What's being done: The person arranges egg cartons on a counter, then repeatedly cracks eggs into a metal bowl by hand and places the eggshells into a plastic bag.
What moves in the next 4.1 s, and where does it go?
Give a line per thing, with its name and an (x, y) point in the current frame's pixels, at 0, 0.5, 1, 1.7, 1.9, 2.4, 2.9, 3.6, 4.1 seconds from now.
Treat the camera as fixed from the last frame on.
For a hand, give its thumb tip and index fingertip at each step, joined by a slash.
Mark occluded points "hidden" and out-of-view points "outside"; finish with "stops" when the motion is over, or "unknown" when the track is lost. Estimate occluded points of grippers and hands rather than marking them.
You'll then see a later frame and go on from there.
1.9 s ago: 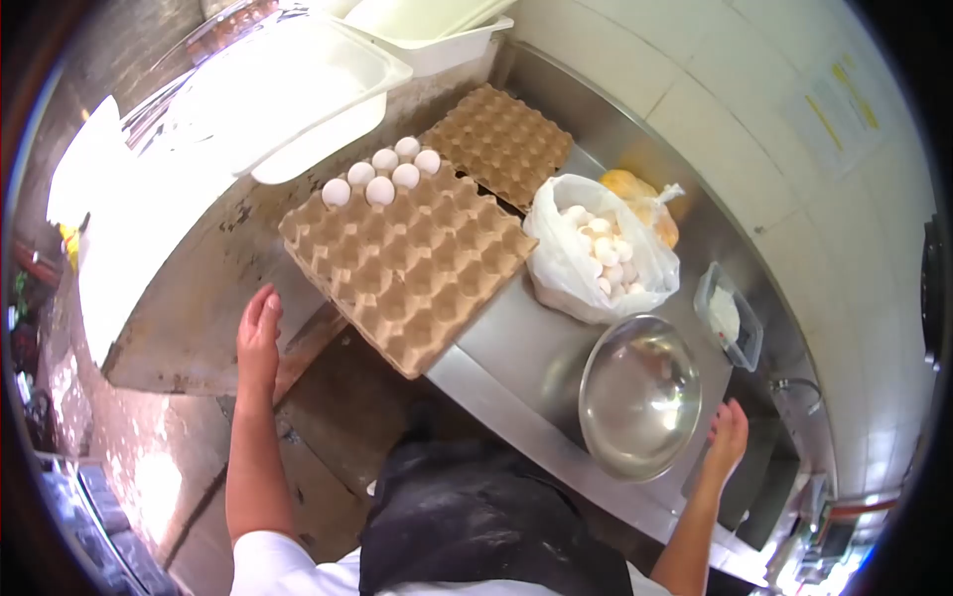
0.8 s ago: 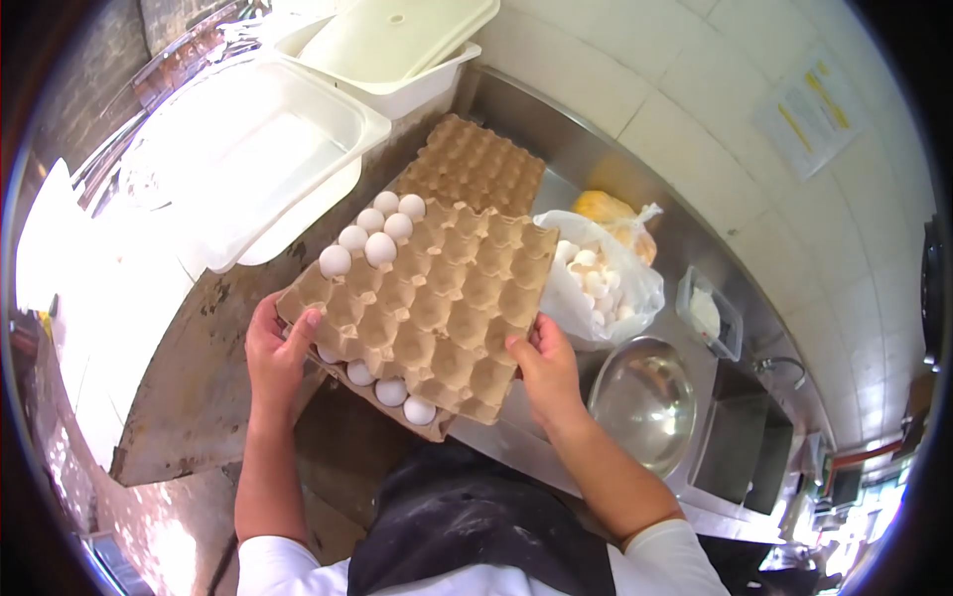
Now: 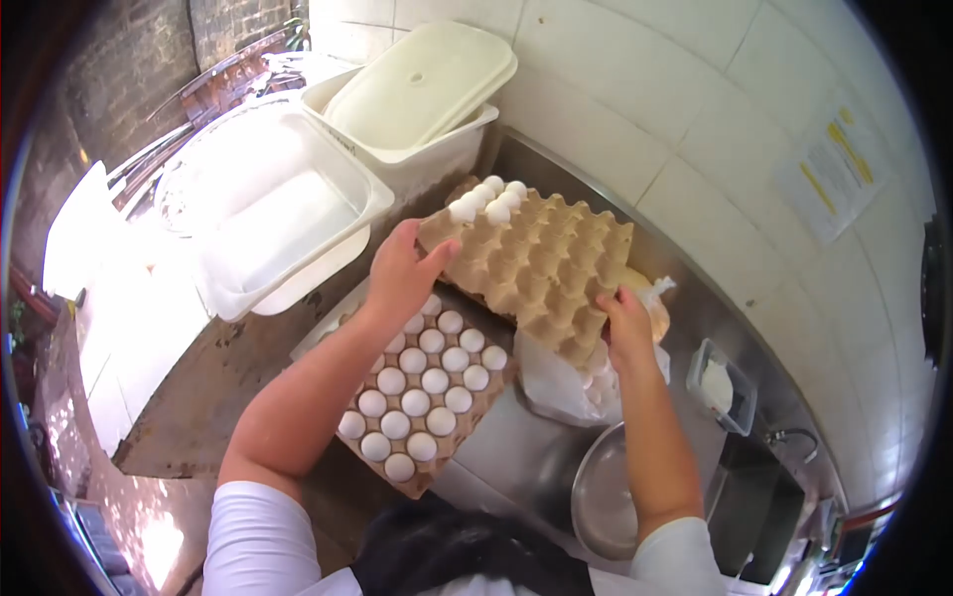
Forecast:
cardboard egg tray with seven eggs: (533, 268) (501, 239) (497, 238) stops
white egg: (399, 466) (399, 466) (399, 466) (399, 466) (399, 466) (399, 466) (395, 469) (484, 508) (639, 577)
white egg: (375, 446) (375, 446) (375, 446) (375, 446) (375, 446) (375, 446) (376, 448) (375, 450) (509, 522)
left hand: (451, 246)/(429, 231) (444, 218)/(420, 208) (440, 223)/(417, 212) (429, 242)/(412, 238) (427, 243)/(410, 240) (383, 350)/(384, 315) (353, 461)/(373, 443) (364, 462)/(381, 443) (524, 522)/(537, 503)
right hand: (599, 295)/(595, 280) (553, 252)/(548, 247) (548, 252)/(546, 246) (543, 258)/(546, 266) (541, 262)/(543, 271) (556, 294)/(557, 281) (393, 482)/(397, 461) (499, 495)/(474, 496) (629, 582)/(652, 567)

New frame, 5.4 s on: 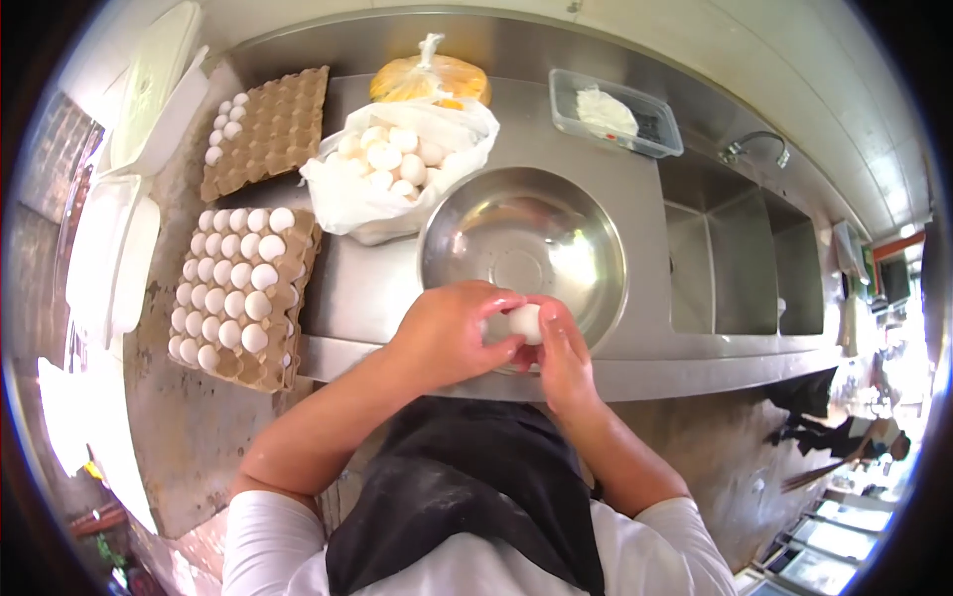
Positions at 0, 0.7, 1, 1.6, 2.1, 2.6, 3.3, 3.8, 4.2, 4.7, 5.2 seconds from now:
white egg: (524, 322) (530, 285) (544, 265) (434, 157) hidden hidden hidden hidden hidden hidden hidden
white egg: hidden hidden hidden hidden hidden hidden (480, 360) (611, 409) (597, 368) (553, 319) (551, 307)
left hand: (514, 339)/(521, 299) (526, 288)/(534, 266) (530, 274)/(535, 224) (347, 206)/(319, 172) (313, 181)/(316, 172) (289, 183)/(289, 173) (445, 297)/(486, 301) (497, 321)/(511, 300) (548, 374)/(564, 326) (549, 326)/(552, 298) (546, 310)/(552, 283)
right hand: (554, 303)/(520, 299) (552, 265)/(537, 272) (549, 253)/(549, 249) (420, 145)/(442, 128) (456, 80)/(464, 76) (500, 85)/(506, 91) (471, 390)/(477, 343) (599, 412)/(625, 397) (624, 368)/(604, 348) (581, 298)/(550, 305) (579, 285)/(553, 296)

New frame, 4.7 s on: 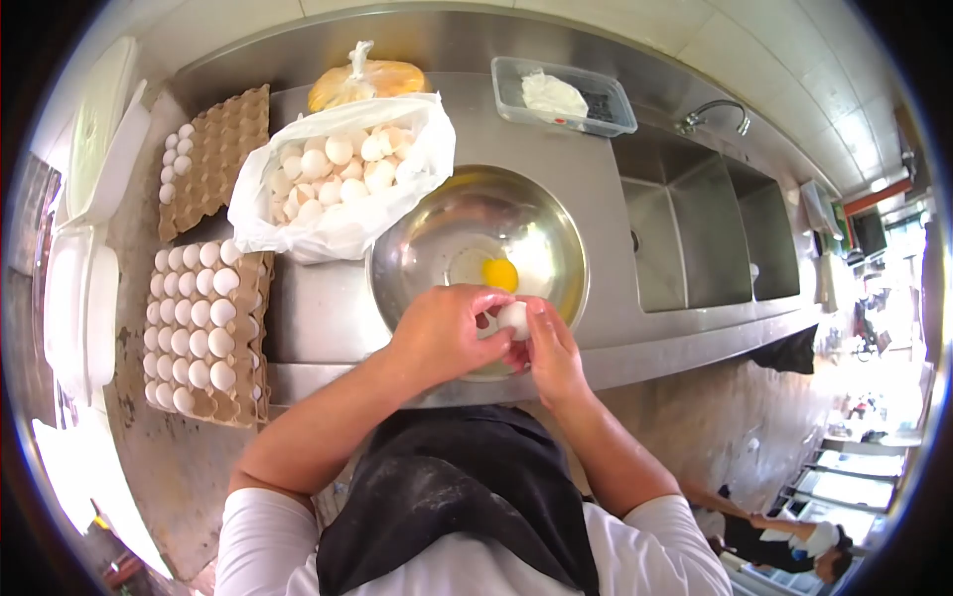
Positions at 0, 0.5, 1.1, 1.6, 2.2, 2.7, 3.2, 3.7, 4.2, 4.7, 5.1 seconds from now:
white egg: (514, 319) (514, 306) (520, 275) hidden hidden hidden hidden hidden hidden hidden hidden
white egg: (222, 375) (222, 375) (222, 375) (222, 375) (219, 378) (233, 373) (593, 398) (593, 380) (520, 312) (512, 293) (527, 272)
white egg: (200, 374) (200, 374) (200, 374) (200, 374) (200, 373) (164, 343) (341, 346) (421, 353) (478, 302) hidden hidden
left hand: (507, 332)/(508, 301) (503, 314)/(507, 285) (497, 292)/(508, 248) (283, 354)/(275, 306) (190, 392)/(185, 362) (162, 367)/(151, 324) (338, 307)/(361, 303) (457, 346)/(469, 315) (509, 329)/(523, 285) (497, 302)/(511, 275) (503, 280)/(523, 252)
right hand: (538, 297)/(508, 307) (535, 283)/(510, 297) (523, 273)/(527, 259) (347, 188)/(375, 157) (221, 391)/(212, 368) (229, 367)/(231, 349) (592, 400)/(602, 383) (582, 386)/(608, 362) (544, 300)/(519, 284) (530, 284)/(516, 280) (537, 267)/(530, 258)

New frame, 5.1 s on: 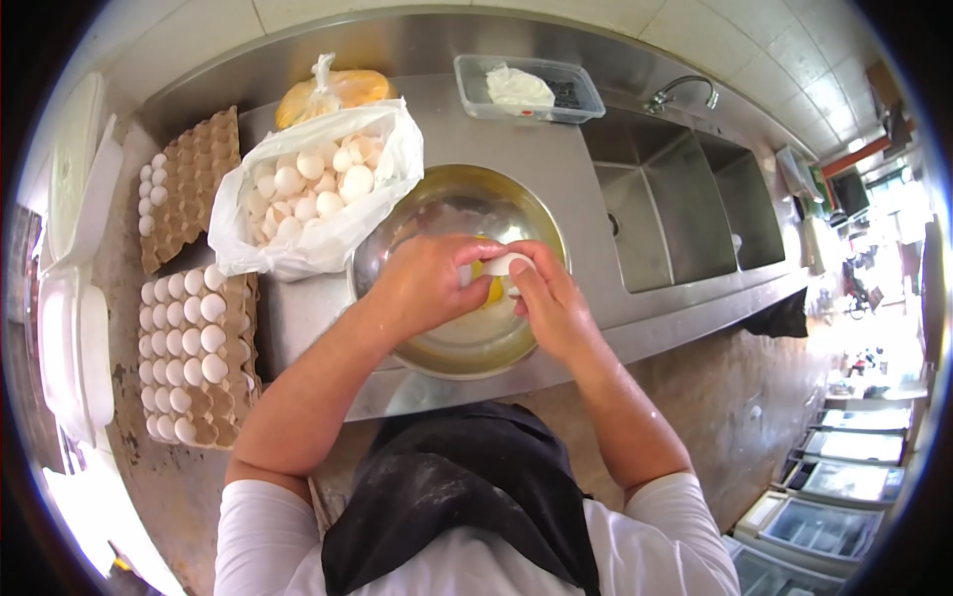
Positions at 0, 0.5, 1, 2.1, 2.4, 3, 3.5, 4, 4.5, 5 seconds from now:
white egg: (506, 267) (378, 214) (272, 207) hidden hidden hidden hidden hidden hidden hidden
white egg: hidden hidden hidden (576, 385) (572, 366) (498, 325) (503, 302) (500, 271) (476, 245) hidden
left hand: (483, 277)/(500, 248) (351, 219)/(354, 195) (269, 218)/(267, 184) (450, 377)/(454, 348) (481, 388)/(487, 346) (492, 342)/(498, 305) (494, 317)/(498, 285) (482, 285)/(495, 253) (290, 186)/(278, 168) (152, 348)/(146, 325)
right hand: (516, 261)/(508, 252) (425, 227)/(420, 212) (477, 268)/(469, 254) (566, 393)/(590, 372) (568, 376)/(584, 350) (526, 304)/(494, 311) (528, 283)/(503, 298) (529, 268)/(524, 265) (466, 250)/(475, 226) (265, 298)/(272, 257)

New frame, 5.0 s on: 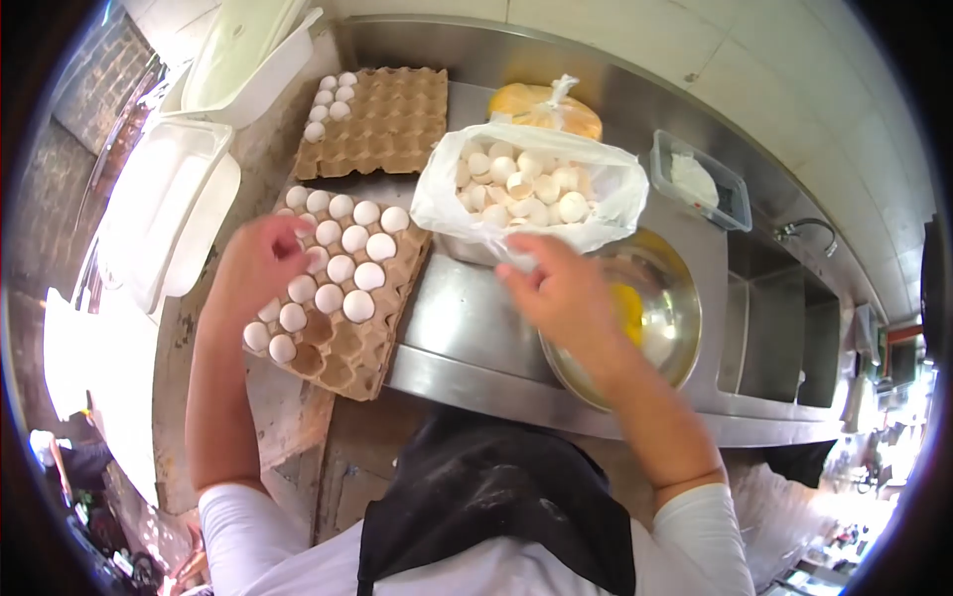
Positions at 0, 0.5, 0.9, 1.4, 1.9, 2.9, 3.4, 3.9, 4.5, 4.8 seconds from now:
white egg: (357, 305) (353, 308) (516, 361) (677, 451) (678, 433) (636, 358) (641, 348) (660, 324) hidden hidden
white egg: (329, 298) (325, 297) (366, 290) (555, 343) (598, 380) hidden hidden hidden (452, 356) (525, 341)
left hand: (312, 255)/(313, 229) (314, 313)/(317, 283) (353, 310)/(367, 262) (582, 321)/(594, 306) (635, 385)/(645, 358) (638, 364)/(638, 338) (639, 346)/(637, 327) (644, 330)/(647, 304) (469, 300)/(487, 288) (495, 291)/(534, 298)
right hand: (501, 274)/(514, 240) (350, 320)/(357, 289) (518, 358)/(513, 336) (676, 451)/(686, 440) (678, 436)/(691, 422) (662, 342)/(630, 352) (665, 331)/(632, 349) (676, 330)/(666, 327) (585, 231)/(610, 199) (521, 382)/(527, 331)

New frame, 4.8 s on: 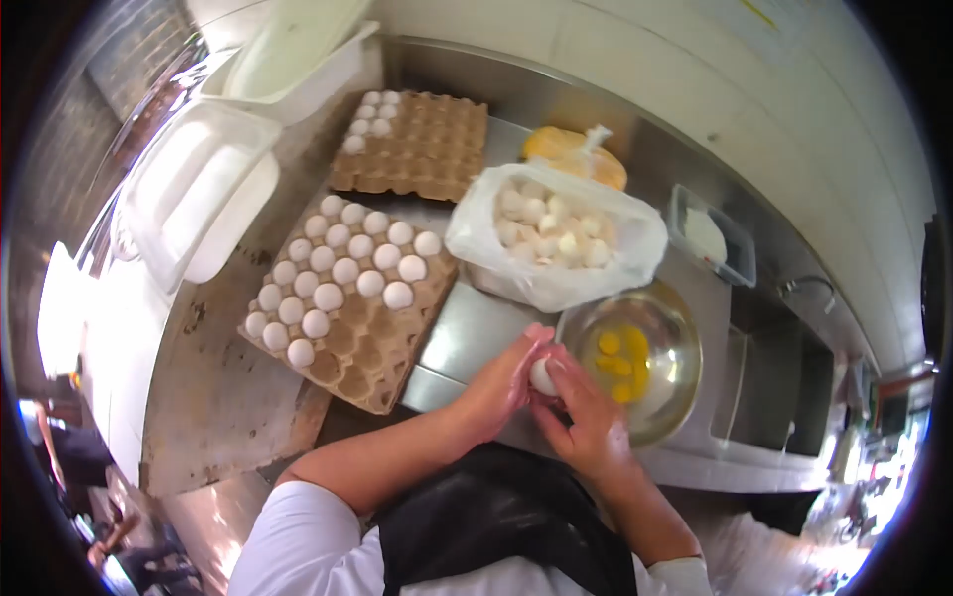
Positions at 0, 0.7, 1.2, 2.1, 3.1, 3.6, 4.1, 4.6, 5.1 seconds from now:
white egg: (546, 374) (660, 478) (668, 438) (664, 393) hidden hidden hidden hidden hidden
white egg: (398, 295) (398, 295) (398, 295) (398, 295) (398, 295) (400, 291) (686, 469) (666, 479) (674, 413)
white egg: (371, 283) (371, 283) (371, 283) (371, 283) (371, 283) (364, 265) (539, 393) (605, 422) (652, 395)
left hand: (527, 325)/(557, 334) (650, 423)/(652, 398) (664, 453)/(686, 416) (650, 394)/(657, 375) (356, 292)/(366, 265) (357, 285)/(356, 248) (549, 363)/(562, 368) (642, 407)/(639, 408) (672, 422)/(690, 393)
right hand: (540, 411)/(552, 365) (655, 482)/(674, 475) (696, 436)/(670, 421) (681, 392)/(670, 388) (477, 315)/(483, 294) (399, 305)/(417, 279) (678, 471)/(698, 458) (659, 479)/(682, 470) (690, 414)/(675, 394)

